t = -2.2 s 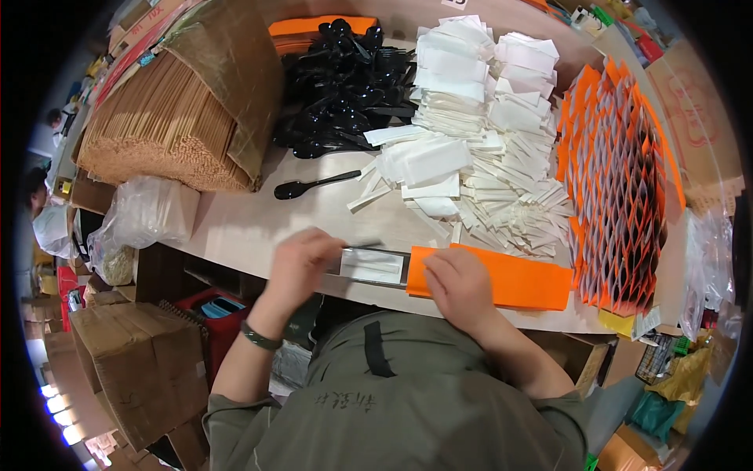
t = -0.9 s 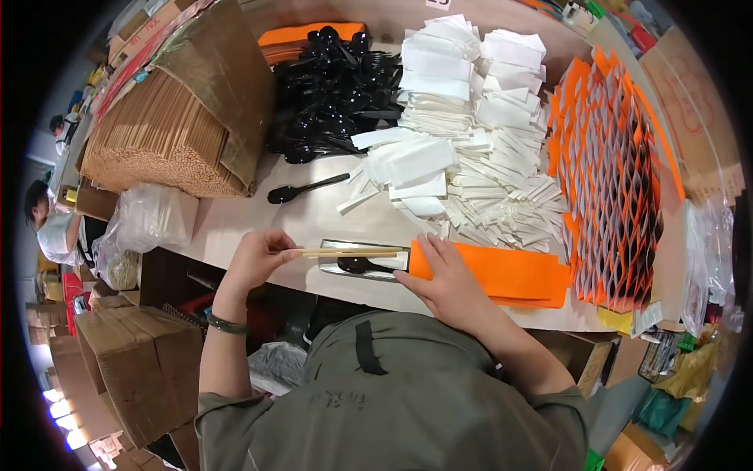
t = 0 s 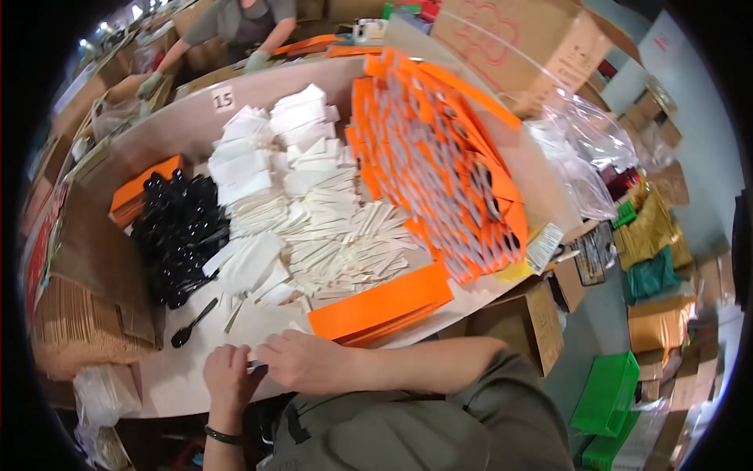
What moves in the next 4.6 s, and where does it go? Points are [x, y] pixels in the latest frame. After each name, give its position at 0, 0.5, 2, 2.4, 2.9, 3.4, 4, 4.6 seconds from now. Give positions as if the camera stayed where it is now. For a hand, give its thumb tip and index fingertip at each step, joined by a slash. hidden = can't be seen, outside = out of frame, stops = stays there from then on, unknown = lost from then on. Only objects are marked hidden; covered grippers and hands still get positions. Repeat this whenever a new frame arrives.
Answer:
metal loading scoop: [254, 367] [241, 238] [266, 363] stops
black plastic spoon: [193, 324] [193, 324] [193, 324] [196, 332] [229, 350] [287, 355] [279, 365] [279, 365]
orange paper sleeve: [353, 341] [477, 124] hidden hidden hidden hidden hidden hidden
white folded napkin: hidden hidden hidden [261, 252] [267, 364] [282, 351] stops
left hand: [255, 366]/[241, 345] [252, 315]/[223, 305] [202, 348]/[192, 332] [207, 337]/[202, 334] [232, 359]/[231, 356] [280, 362]/[274, 357] [93, 307]/[87, 306] [225, 378]/[223, 375]
right hand: [279, 371]/[272, 361] [409, 110]/[416, 108] [308, 238]/[308, 234] [278, 264]/[278, 258] [283, 365]/[283, 358] [316, 355]/[298, 344] [317, 373]/[296, 363] [321, 366]/[298, 359]

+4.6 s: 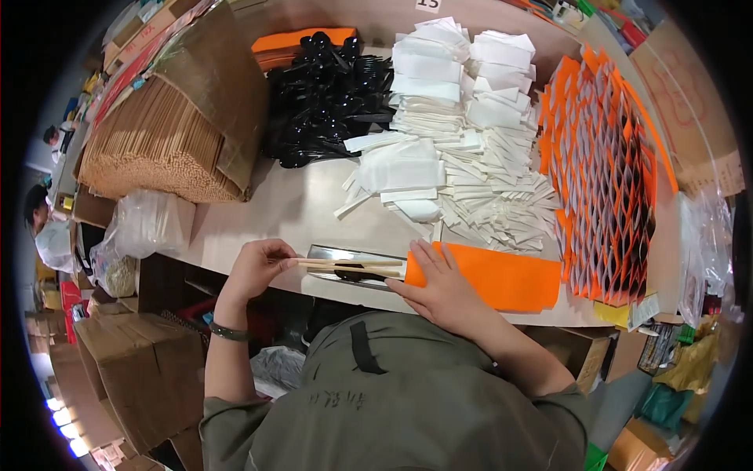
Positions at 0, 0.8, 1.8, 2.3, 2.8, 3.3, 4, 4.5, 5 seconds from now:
metal loading scoop: [359, 264] [373, 270] [384, 271] [379, 275] [369, 271] stops
black plastic spoon: hidden hidden hidden hidden [328, 155] [306, 189] [363, 273] stops
orange paper sleeve: hidden [504, 266] [503, 276] [485, 281] [485, 281] [485, 281] [485, 281] [485, 281] [491, 280]
white folded napkin: hidden hidden hidden hidden [401, 164] [355, 269] [384, 267] stops
left hand: [298, 263]/[297, 260] [355, 279]/[361, 249] [350, 302]/[348, 260] [364, 280]/[366, 240] [319, 173]/[321, 163] [296, 203]/[296, 194] [257, 202]/[252, 188] [151, 124]/[149, 119] [291, 264]/[293, 261]
right hand: [408, 299]/[390, 282] [405, 293]/[407, 281] [425, 271]/[436, 271] [496, 162]/[504, 150] [425, 187]/[424, 183] [379, 280]/[383, 275] [396, 297]/[386, 281] [402, 297]/[394, 277] [411, 311]/[396, 281]

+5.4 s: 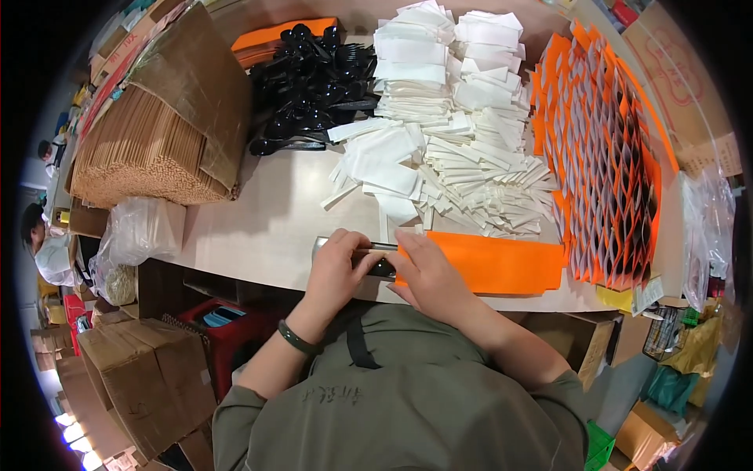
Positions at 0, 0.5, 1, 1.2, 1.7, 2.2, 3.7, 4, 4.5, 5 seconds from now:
metal loading scoop: [371, 259] [378, 255] [330, 165] [412, 238] [383, 243] [377, 268] [344, 259] stops
black plastic spoon: hidden hidden hidden hidden hidden hidden [291, 169] [290, 209] [305, 227] [317, 233]
black plastic spoon: hidden hidden hidden hidden hidden hidden [301, 145] [292, 160] [313, 202] [313, 202]
orange paper sleeve: [476, 267] [477, 271] [669, 186] hidden hidden hidden hidden hidden hidden hidden
orange paper sleeve: hidden hidden [500, 263] [500, 263] [498, 258] [497, 260] [477, 263] stops
white folded napkin: hidden hidden hidden hidden hidden hidden [388, 159] [342, 259] stops
left hand: [371, 258]/[361, 249] [378, 262]/[368, 229] [321, 219]/[308, 200] [389, 294]/[384, 267] [354, 277]/[344, 241] [346, 295]/[349, 245] [283, 180]/[281, 173] [299, 221]/[291, 214] [304, 243]/[302, 236] [311, 238]/[311, 234]
right hand: [397, 290]/[394, 258] [414, 285]/[401, 258] [580, 147]/[586, 134] [556, 227]/[566, 199] [416, 261]/[434, 263] [414, 258]/[422, 259] [405, 182]/[411, 181] [378, 259]/[381, 255] [399, 234]/[400, 222] [373, 264]/[378, 254]

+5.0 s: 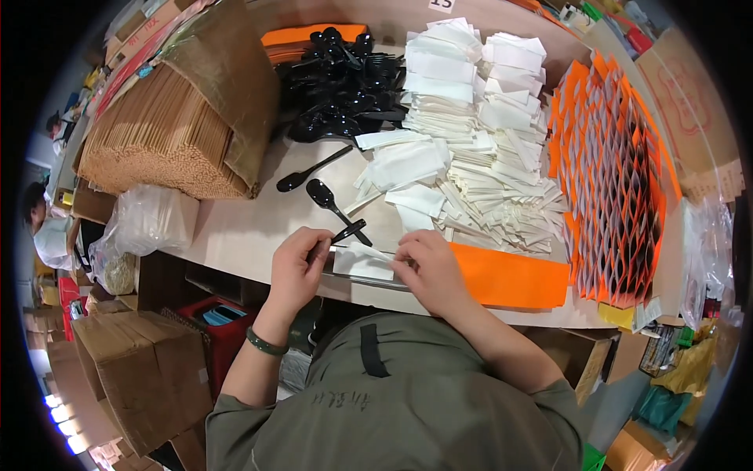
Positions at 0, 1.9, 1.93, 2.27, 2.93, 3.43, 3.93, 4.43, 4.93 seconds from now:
metal loading scoop: [367, 264] [374, 254] [383, 256] [373, 277] [481, 307] [383, 279] [368, 270] stops
black plastic spoon: [337, 238] [381, 263] [393, 265] hidden hidden hidden hidden hidden hidden
black plastic spoon: [335, 210] [335, 210] [335, 210] [335, 210] [335, 210] [335, 210] [338, 209] [319, 209] [378, 272]
orange paper sleeve: [497, 279] [475, 291] [477, 292] [495, 296] [677, 184] hidden hidden hidden hidden
orange paper sleeve: hidden hidden hidden [520, 269] [520, 269] [498, 272] [490, 275] stops
white folded napkin: [365, 264] [393, 261] [393, 261] hidden hidden hidden hidden hidden hidden
white folded napkin: hidden hidden hidden hidden hidden hidden [413, 199] [376, 270] [380, 262]
left hand: [330, 243]/[331, 238] [369, 246]/[360, 233] [377, 251]/[369, 236] [368, 283]/[367, 239] [429, 335]/[449, 300] [367, 300]/[369, 253] [327, 220]/[330, 206] [303, 223]/[304, 216] [353, 278]/[350, 272]
right hand: [390, 273]/[396, 262] [415, 296]/[420, 270] [417, 295]/[421, 270] [404, 298]/[400, 279] [440, 283]/[450, 263] [423, 269]/[431, 272] [438, 207]/[442, 203] [390, 272]/[398, 268] [403, 281]/[392, 265]

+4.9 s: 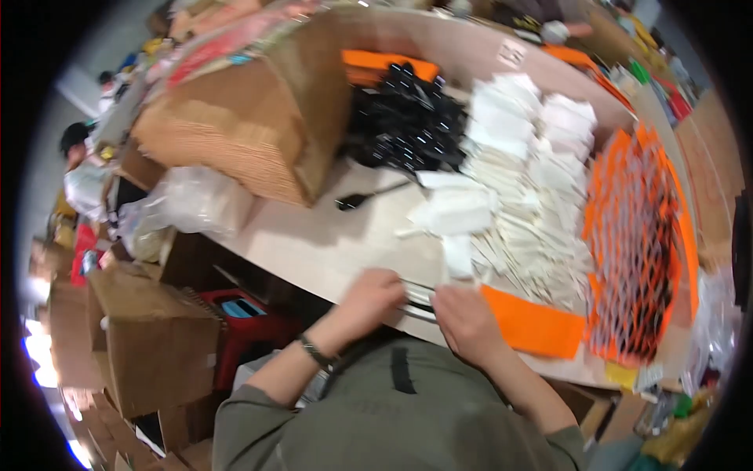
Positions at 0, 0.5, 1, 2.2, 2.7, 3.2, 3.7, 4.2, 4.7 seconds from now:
metal loading scoop: [415, 300] [415, 300] [415, 300] [447, 234] [439, 279] [420, 279] [446, 279] [433, 304] [458, 296]
black plastic spoon: [416, 305] [397, 299] [397, 299] hidden hidden hidden hidden hidden hidden
orange paper sleeve: [520, 324] [520, 324] [522, 323] [700, 296] hidden hidden hidden hidden hidden
left hand: [398, 305]/[396, 299] [265, 123]/[265, 126] [318, 251]/[322, 249] [418, 285]/[411, 262] [412, 305]/[406, 279] [390, 304]/[391, 267] [412, 307]/[412, 278] [406, 319]/[420, 289] [425, 330]/[428, 303]
right hand: [443, 318]/[437, 302] [434, 330]/[430, 313] [452, 327]/[444, 311] [665, 249]/[668, 237] [466, 314]/[483, 318] [467, 311]/[474, 315] [468, 315]/[485, 309] [479, 316]/[489, 319] [475, 315]/[492, 319]

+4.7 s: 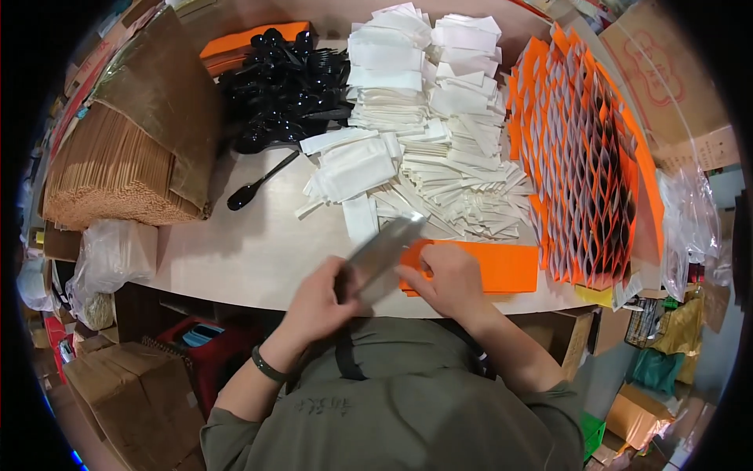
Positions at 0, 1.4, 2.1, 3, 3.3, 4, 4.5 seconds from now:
metal loading scoop: [380, 256] [316, 282] [316, 282] [316, 282] [316, 282] [343, 276] [352, 272]
black plastic spoon: [259, 183] [259, 183] [266, 191] [336, 274] [336, 274] hidden hidden
orange paper sleeve: [473, 267] [463, 270] [463, 270] [463, 270] [463, 270] [452, 287] [466, 293]
white folded napkin: hidden [358, 166] [324, 273] [352, 266] [352, 266] hidden hidden
left hand: [356, 304]/[351, 273] [142, 108]/[139, 102] [262, 204]/[259, 196] [131, 140]/[129, 140] [100, 151]/[105, 130] [338, 275]/[318, 258] [352, 290]/[331, 239]
right hand: [405, 271]/[427, 269] [376, 181]/[376, 173] [339, 280]/[344, 275] [377, 289]/[363, 275] [396, 294]/[377, 281] [371, 303]/[362, 275] [376, 298]/[369, 276]

